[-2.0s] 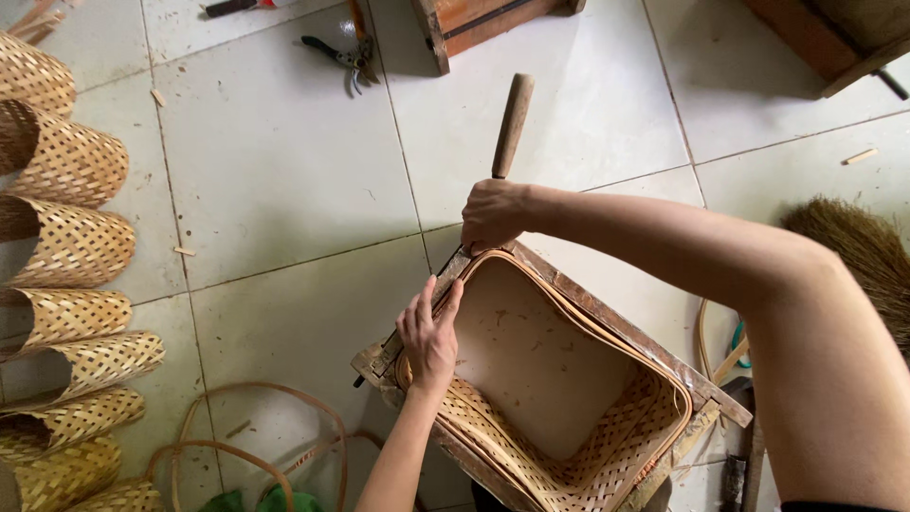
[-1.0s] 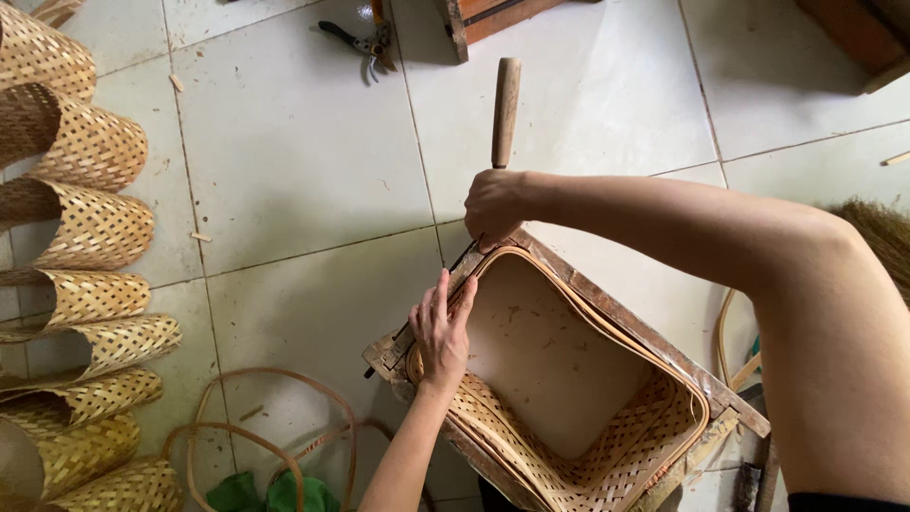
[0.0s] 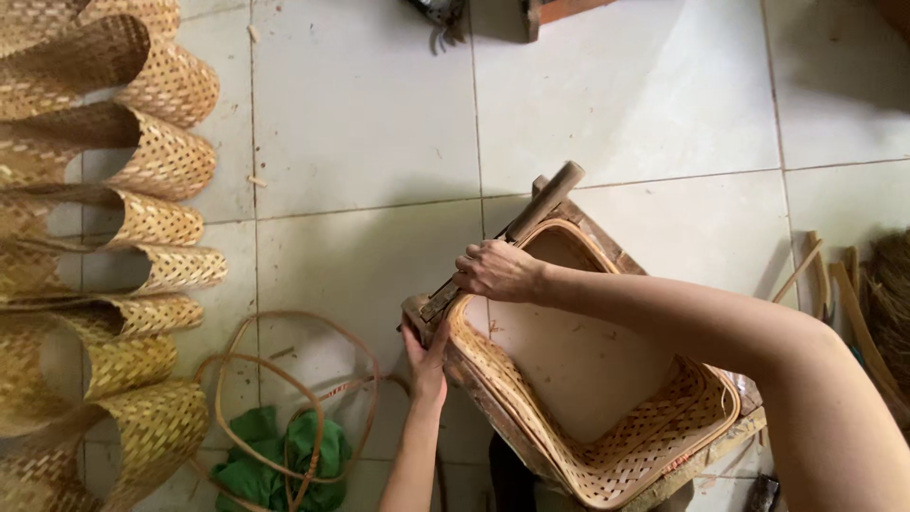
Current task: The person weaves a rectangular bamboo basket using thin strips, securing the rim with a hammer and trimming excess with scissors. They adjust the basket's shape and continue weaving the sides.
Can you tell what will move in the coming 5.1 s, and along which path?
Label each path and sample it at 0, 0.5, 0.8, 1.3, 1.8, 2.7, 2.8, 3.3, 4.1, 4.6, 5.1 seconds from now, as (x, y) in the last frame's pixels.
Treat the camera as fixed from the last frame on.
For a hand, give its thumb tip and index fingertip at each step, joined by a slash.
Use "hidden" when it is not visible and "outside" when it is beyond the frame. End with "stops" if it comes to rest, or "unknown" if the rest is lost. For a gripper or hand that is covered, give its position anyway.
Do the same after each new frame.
knife with wooden handle: (515, 232) (457, 222) (486, 257) (542, 323) (534, 315) (535, 331) (532, 332) (524, 332) (532, 309) (525, 306) (561, 345)
left hand: (444, 326)/(410, 304) (441, 324)/(413, 305) (447, 318)/(400, 292) (482, 285)/(468, 255) stops
right hand: (471, 285)/(466, 273) (450, 298)/(464, 274) (496, 291)/(490, 270) (558, 247)/(547, 251) (556, 239)/(542, 229) (537, 258)/(521, 241) (534, 258)/(519, 245) (533, 257)/(520, 245) (545, 235)/(544, 251) (547, 229)/(540, 235) (565, 281)/(566, 283)

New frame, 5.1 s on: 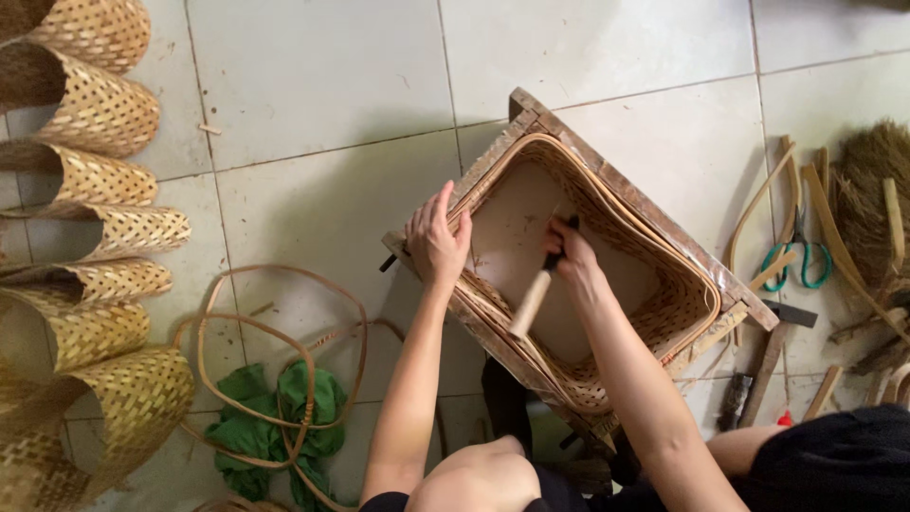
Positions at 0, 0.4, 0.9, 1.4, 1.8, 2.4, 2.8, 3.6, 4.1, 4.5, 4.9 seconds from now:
knife with wooden handle: (546, 270) (643, 297) (875, 194) (698, 372) hidden hidden hidden hidden (700, 414) stops
woven bamboo basket in wooden mold: (576, 267) (565, 269) (565, 269) (569, 272) (566, 267) (608, 220) (618, 215) (622, 217) (592, 217) (586, 230) (601, 239)
left hand: (464, 207)/(447, 179) (577, 172)/(552, 156) (589, 289)/(585, 280) (530, 361)/(543, 359) (518, 376)/(548, 358) (630, 324)/(674, 267) (661, 319)/(701, 258) (657, 323)/(699, 264) (586, 337)/(612, 299) (564, 340)/(590, 320) (490, 185)/(479, 142)
right hand: (547, 206)/(548, 208) (575, 222)/(560, 237) (838, 194)/(814, 205) (684, 366)/(700, 345) (671, 361)/(644, 365) (718, 321)/(689, 314) (711, 327)/(685, 323) (714, 327)/(688, 325) (687, 291)/(666, 298) (683, 295)/(665, 301) (704, 297)/(691, 300)

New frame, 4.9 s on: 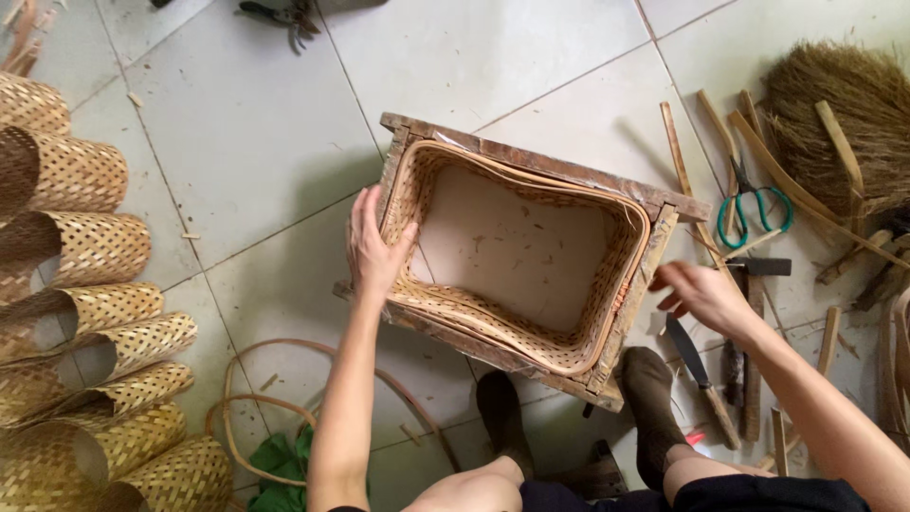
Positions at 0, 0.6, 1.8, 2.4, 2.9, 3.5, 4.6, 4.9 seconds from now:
woven bamboo basket in wooden mold: (512, 256) (520, 274) (528, 289) stops
rectangular bamboo rim hoop: hidden hidden (513, 293) (489, 325) (429, 342) (418, 360) (401, 375) (428, 325)
left hand: (410, 229)/(386, 194) (405, 296)/(388, 267) (356, 267)/(347, 246) (524, 281)/(535, 271) (521, 289)/(533, 271) (522, 253)/(524, 238) (543, 316)/(549, 308) (531, 314)/(534, 304)
right hand: (660, 274)/(655, 278) (636, 244)/(671, 246) (562, 207)/(486, 189) (528, 260)/(523, 259) (531, 264)/(534, 267) (527, 281)/(523, 274) (531, 321)/(526, 288) (540, 313)/(540, 309)

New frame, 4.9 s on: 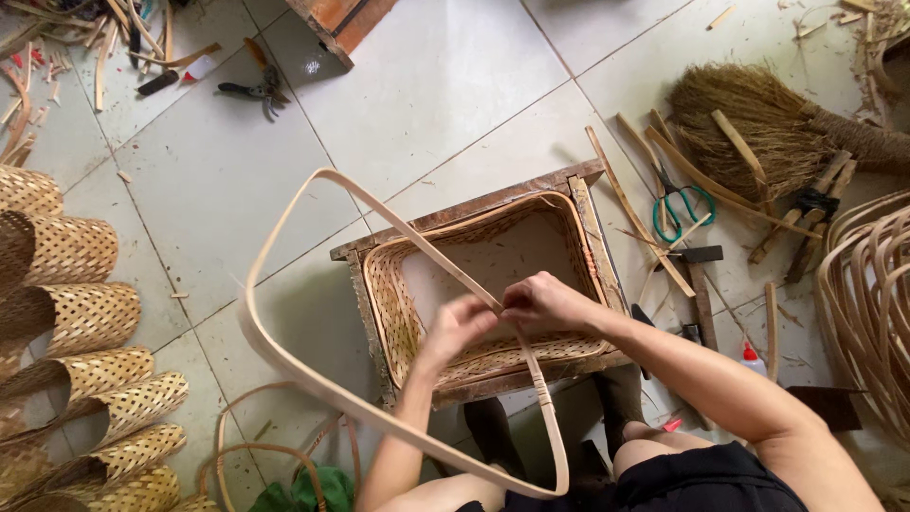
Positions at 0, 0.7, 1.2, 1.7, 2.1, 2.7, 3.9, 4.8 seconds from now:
rectangular bamboo rim hoop: (405, 341) (386, 366) (395, 368) (430, 390) (400, 345) (501, 316) (379, 366) (472, 209)
left hand: (498, 320)/(501, 312) (488, 303)/(489, 297) (492, 308)/(494, 301) (494, 302)/(496, 297) (489, 308)/(493, 296) (503, 333)/(511, 325) (464, 289)/(470, 282) (489, 297)/(497, 279)
right hand: (505, 317)/(505, 315) (513, 323)/(517, 325) (516, 331)/(516, 328) (522, 313)/(526, 314) (521, 300)/(522, 294) (550, 254)/(540, 247) (534, 305)/(523, 291) (612, 258)/(582, 264)

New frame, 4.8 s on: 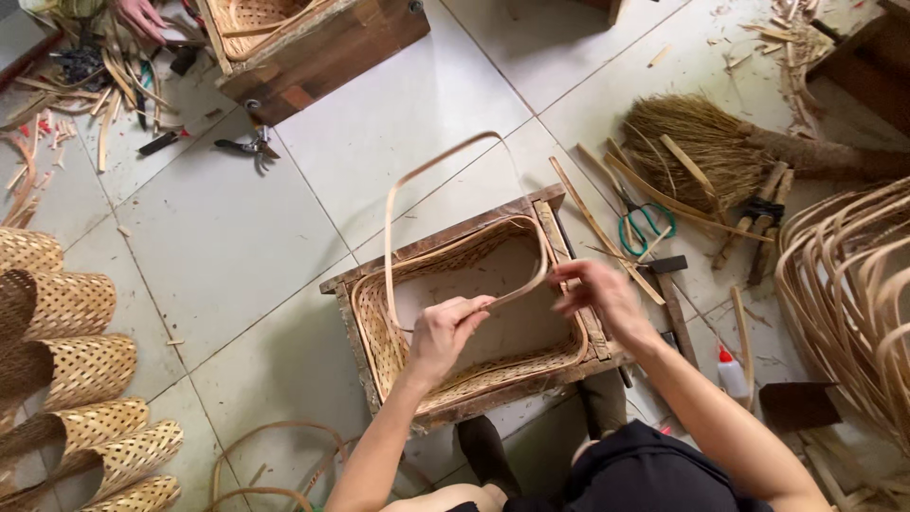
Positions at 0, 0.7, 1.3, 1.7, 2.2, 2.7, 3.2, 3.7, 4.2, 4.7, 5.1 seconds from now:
knife with wooden handle: hidden (674, 350) (641, 347) (621, 369) (646, 342) (672, 361) (672, 361) (672, 361) (672, 361) (664, 325) (685, 321)
rectangular bamboo rim hoop: (464, 235) (465, 206) (456, 227) (449, 216) (421, 217) (585, 225) (626, 300) (613, 281) (392, 248) (376, 287) (364, 270)
left hand: (485, 316)/(490, 298) (504, 325)/(511, 313) (498, 328)/(503, 314) (506, 328)/(510, 314) (472, 340)/(482, 324) (472, 344)/(480, 322) (510, 401)/(518, 385) (445, 335)/(457, 331) (504, 342)/(515, 323) (512, 342)/(518, 319) (514, 343)/(524, 321)
right hand: (595, 272)/(567, 280) (644, 326)/(651, 321) (586, 305)/(570, 295) (559, 325)/(536, 304) (616, 293)/(603, 271) (634, 301)/(638, 261) (645, 245)/(634, 243) (627, 245)/(616, 243) (640, 315)/(651, 306) (651, 334)/(667, 309) (669, 303)/(676, 288)

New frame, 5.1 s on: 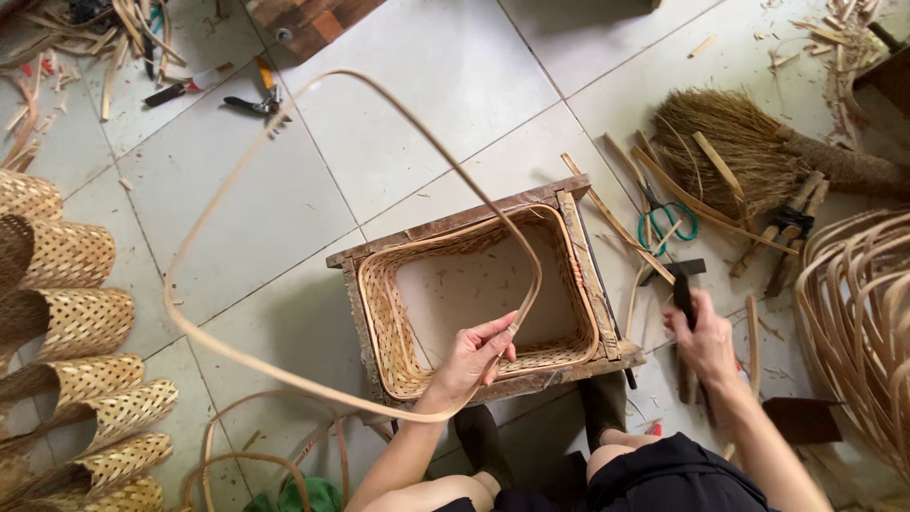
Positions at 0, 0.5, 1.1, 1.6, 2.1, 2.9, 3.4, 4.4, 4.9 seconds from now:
knife with wooden handle: (685, 330) (599, 381) (616, 378) (612, 397) (624, 394) (611, 383) (597, 401) (664, 342) (646, 370)
rectangular bamboo rim hoop: (358, 249) (376, 260) (362, 248) (370, 242) (374, 246) (398, 269) (377, 263) (290, 205) (480, 260)
left hand: (507, 336)/(519, 314) (504, 339)/(524, 326) (493, 376)/(517, 359) (486, 377)/(511, 364) (481, 391)/(508, 379) (479, 408)/(510, 393) (496, 394)/(523, 374) (411, 296)/(414, 285) (343, 271)/(340, 263)
right hand: (672, 307)/(681, 293) (548, 344)/(531, 304) (566, 344)/(542, 312) (556, 375)/(527, 336) (570, 369)/(538, 319) (558, 355)/(528, 340) (548, 393)/(522, 368) (642, 299)/(643, 295) (666, 278)/(664, 259)

